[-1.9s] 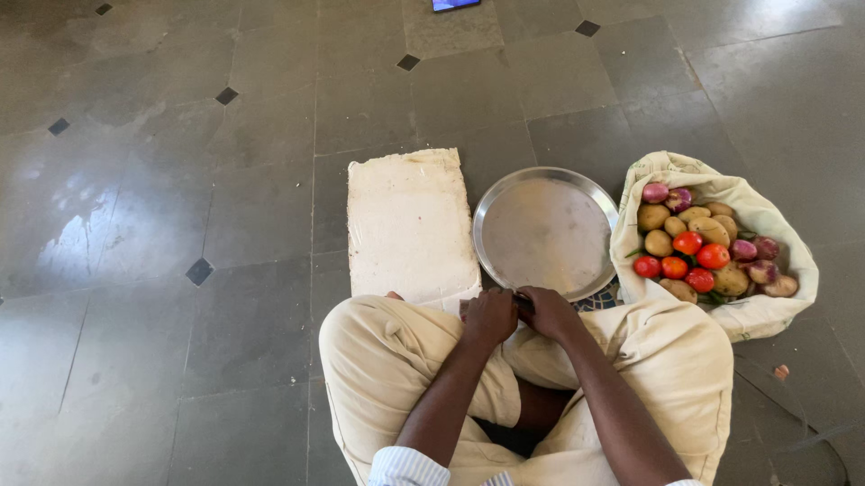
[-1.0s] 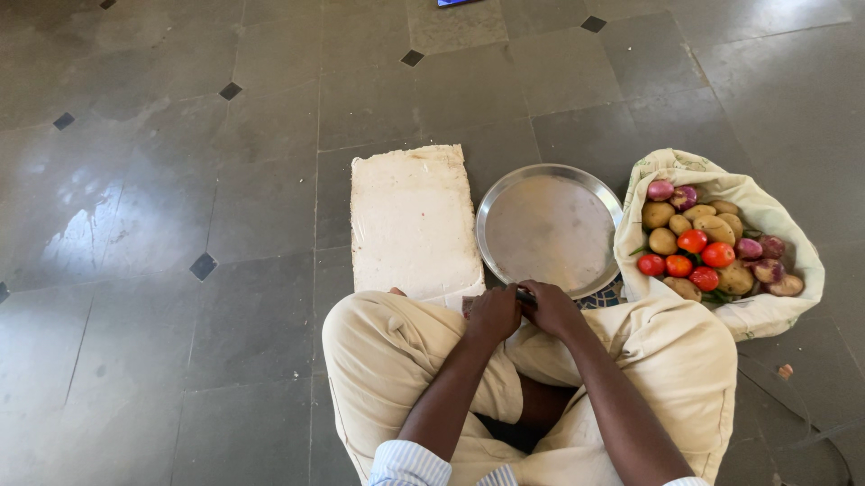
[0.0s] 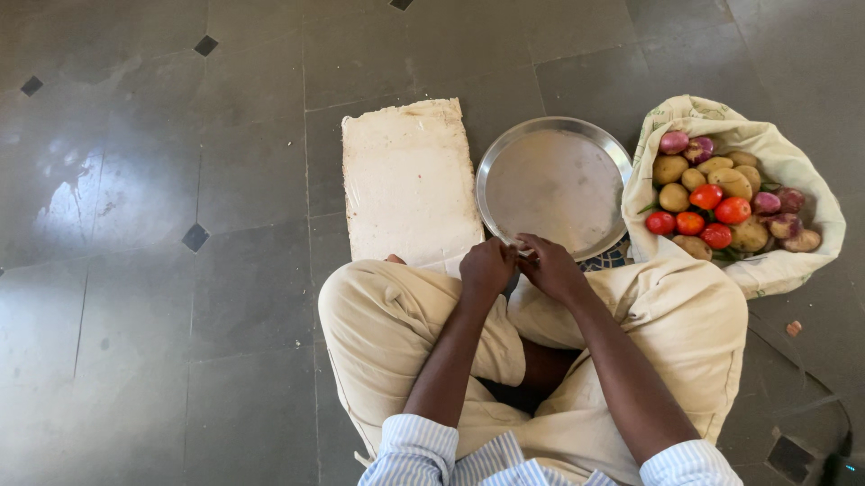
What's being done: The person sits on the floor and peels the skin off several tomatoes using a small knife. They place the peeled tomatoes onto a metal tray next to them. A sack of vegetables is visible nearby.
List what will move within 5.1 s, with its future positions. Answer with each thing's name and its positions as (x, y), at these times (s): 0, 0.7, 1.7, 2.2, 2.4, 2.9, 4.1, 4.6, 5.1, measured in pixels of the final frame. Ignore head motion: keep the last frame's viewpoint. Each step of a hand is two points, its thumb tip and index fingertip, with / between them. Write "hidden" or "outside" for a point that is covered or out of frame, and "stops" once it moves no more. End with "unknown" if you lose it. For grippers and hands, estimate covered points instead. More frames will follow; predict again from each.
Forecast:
red tomato with orange top: (705, 196) (705, 196) (705, 196) (705, 196) hidden hidden (620, 239) (543, 250) (535, 241)
small knife: (520, 252) (527, 239) (510, 249) (629, 178) hidden hidden (613, 222) (553, 238) (556, 243)
left hand: (514, 249)/(503, 253) (522, 245)/(511, 241) (513, 246)/(506, 242) (521, 259)/(512, 258) (531, 270)/(522, 261) (538, 272)/(531, 244) (536, 278)/(529, 247) (559, 261)/(547, 229) (541, 241)/(529, 243)
right hand: (519, 262)/(517, 238) (538, 232)/(537, 230) (511, 259)/(524, 259) (644, 184)/(638, 187) (677, 199)/(688, 189) (678, 200)/(683, 194) (611, 232)/(622, 224) (554, 237)/(545, 233) (550, 250)/(544, 227)

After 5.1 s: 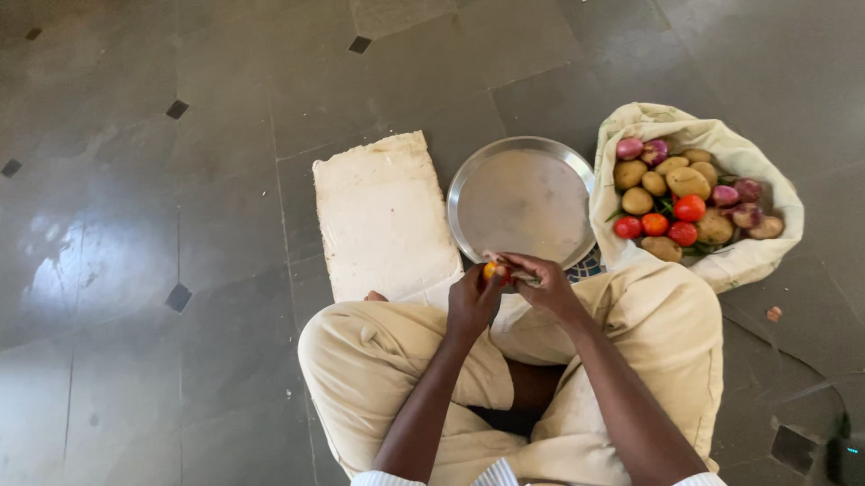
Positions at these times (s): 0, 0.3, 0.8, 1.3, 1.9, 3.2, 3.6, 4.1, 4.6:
left hand: (500, 272)/(491, 274) (485, 266)/(497, 286) (492, 268)/(497, 292) (501, 272)/(501, 289) (513, 283)/(499, 267) (509, 278)/(498, 270) (500, 273)/(500, 279) (500, 274)/(493, 289) (501, 272)/(495, 281)
right hand: (510, 280)/(502, 257) (504, 284)/(499, 266) (501, 298)/(499, 267) (501, 293)/(498, 266) (504, 290)/(506, 262) (501, 288)/(504, 273) (499, 287)/(500, 258) (495, 292)/(496, 265) (494, 293)/(494, 260)

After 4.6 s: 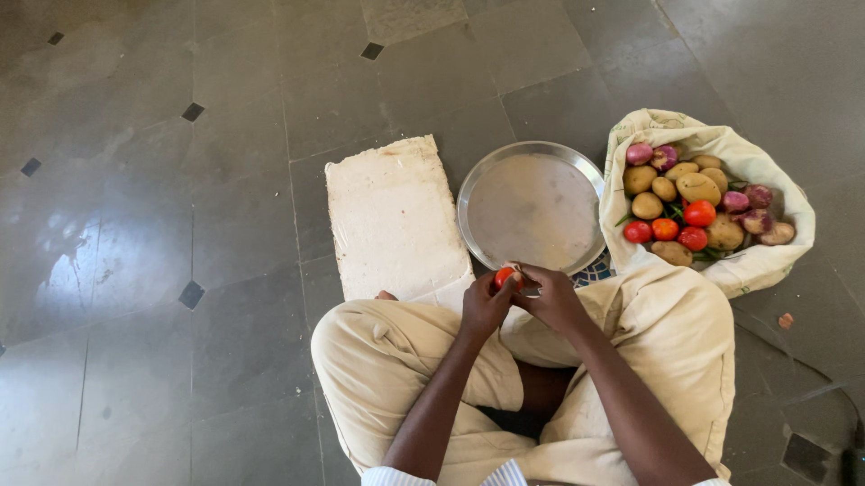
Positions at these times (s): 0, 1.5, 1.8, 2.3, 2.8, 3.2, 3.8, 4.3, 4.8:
red tomato with orange top: (508, 277) (508, 272) (510, 270) (512, 268) (515, 268) (530, 263) stops
small knife: (526, 281) (525, 274) (526, 273) (527, 272) (531, 270) (539, 259) stops
left hand: (515, 276)/(510, 285) (521, 276)/(502, 255) (524, 279)/(504, 253) (519, 278)/(503, 252) (521, 279)/(504, 251) (534, 291)/(521, 254) (532, 290)/(519, 261) (531, 291)/(517, 258) (531, 289)/(509, 250)
right hand: (508, 297)/(509, 263) (508, 282)/(507, 249) (509, 280)/(509, 250) (511, 276)/(510, 246) (510, 278)/(512, 249) (519, 272)/(526, 242) stops

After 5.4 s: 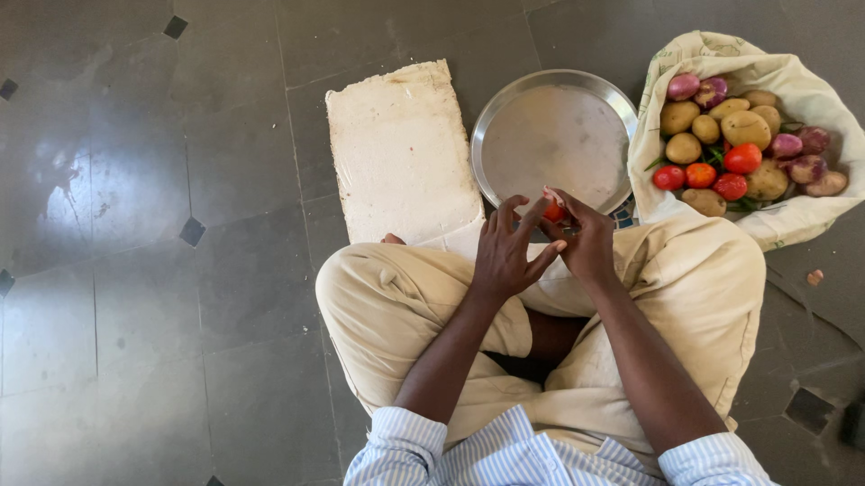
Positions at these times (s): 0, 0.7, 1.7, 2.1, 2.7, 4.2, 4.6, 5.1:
red tomato with orange top: (553, 211) (550, 207) (524, 216) (527, 212) (525, 212) (535, 225) (525, 218) (528, 216)
small knife: (564, 209) (565, 209) (546, 215) stops
left hand: (565, 244)/(544, 196) (565, 242)/(534, 189) (536, 221)/(519, 202) (540, 220)/(519, 196) (538, 217)/(522, 195) (524, 211)/(520, 231) (508, 205)/(510, 218) (543, 218)/(523, 221)
right hand: (542, 220)/(550, 187) (540, 219)/(550, 187) (527, 236)/(533, 202) (533, 229)/(537, 197) (548, 228)/(539, 213) (543, 227)/(535, 205) (530, 237)/(523, 198) (531, 233)/(525, 199)

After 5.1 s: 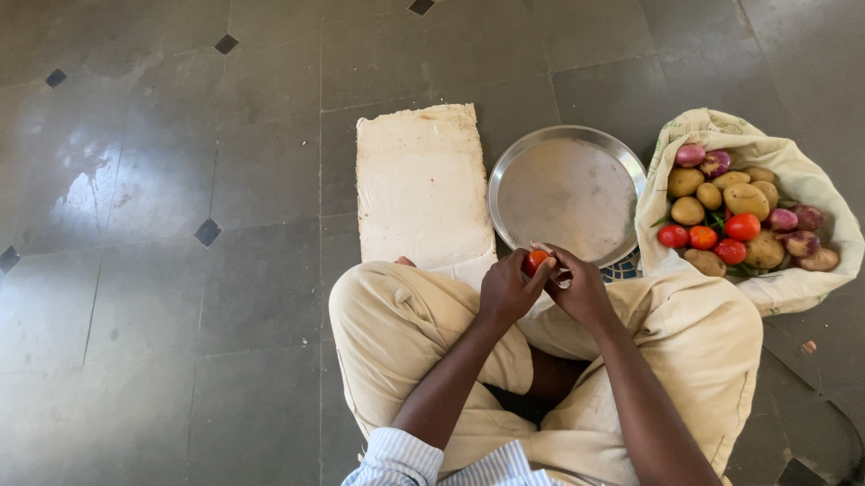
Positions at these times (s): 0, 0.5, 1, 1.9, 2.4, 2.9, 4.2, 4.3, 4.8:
left hand: (552, 263)/(532, 263) (538, 256)/(526, 260) (541, 254)/(526, 257) (534, 252)/(526, 273) (536, 266)/(532, 250) (548, 270)/(532, 246) (530, 247)/(534, 270) stops
right hand: (539, 275)/(536, 243) (539, 269)/(536, 244) (538, 271)/(542, 252) (545, 264)/(540, 258) (550, 263)/(549, 252) (555, 261)/(556, 251) (546, 267)/(542, 243) (548, 262)/(543, 245) (558, 253)/(548, 243)

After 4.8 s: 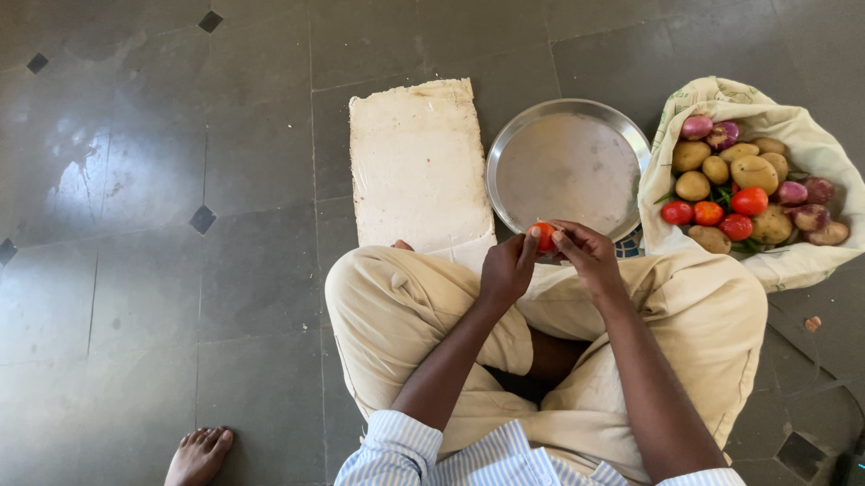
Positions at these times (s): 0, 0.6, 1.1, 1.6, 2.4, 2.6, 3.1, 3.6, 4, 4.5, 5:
red tomato with orange top: (543, 236) (543, 234) (544, 236) (543, 238) (544, 245) (539, 245) (542, 248) (543, 250) stops
left hand: (537, 229)/(534, 252) (551, 238)/(531, 250) (560, 251)/(532, 248) (557, 254)/(532, 247) (554, 261)/(540, 230) (547, 259)/(532, 230) (555, 265)/(540, 234) (555, 266)/(539, 235) (557, 268)/(541, 239) (549, 267)/(532, 241) (555, 269)/(539, 241)
right hand: (560, 233)/(549, 223) (560, 231)/(554, 224) (560, 229)/(555, 228) (557, 232)/(547, 226) (551, 239)/(548, 230) (548, 243)/(550, 230) (550, 243)/(547, 232) (549, 245)/(548, 237) stops

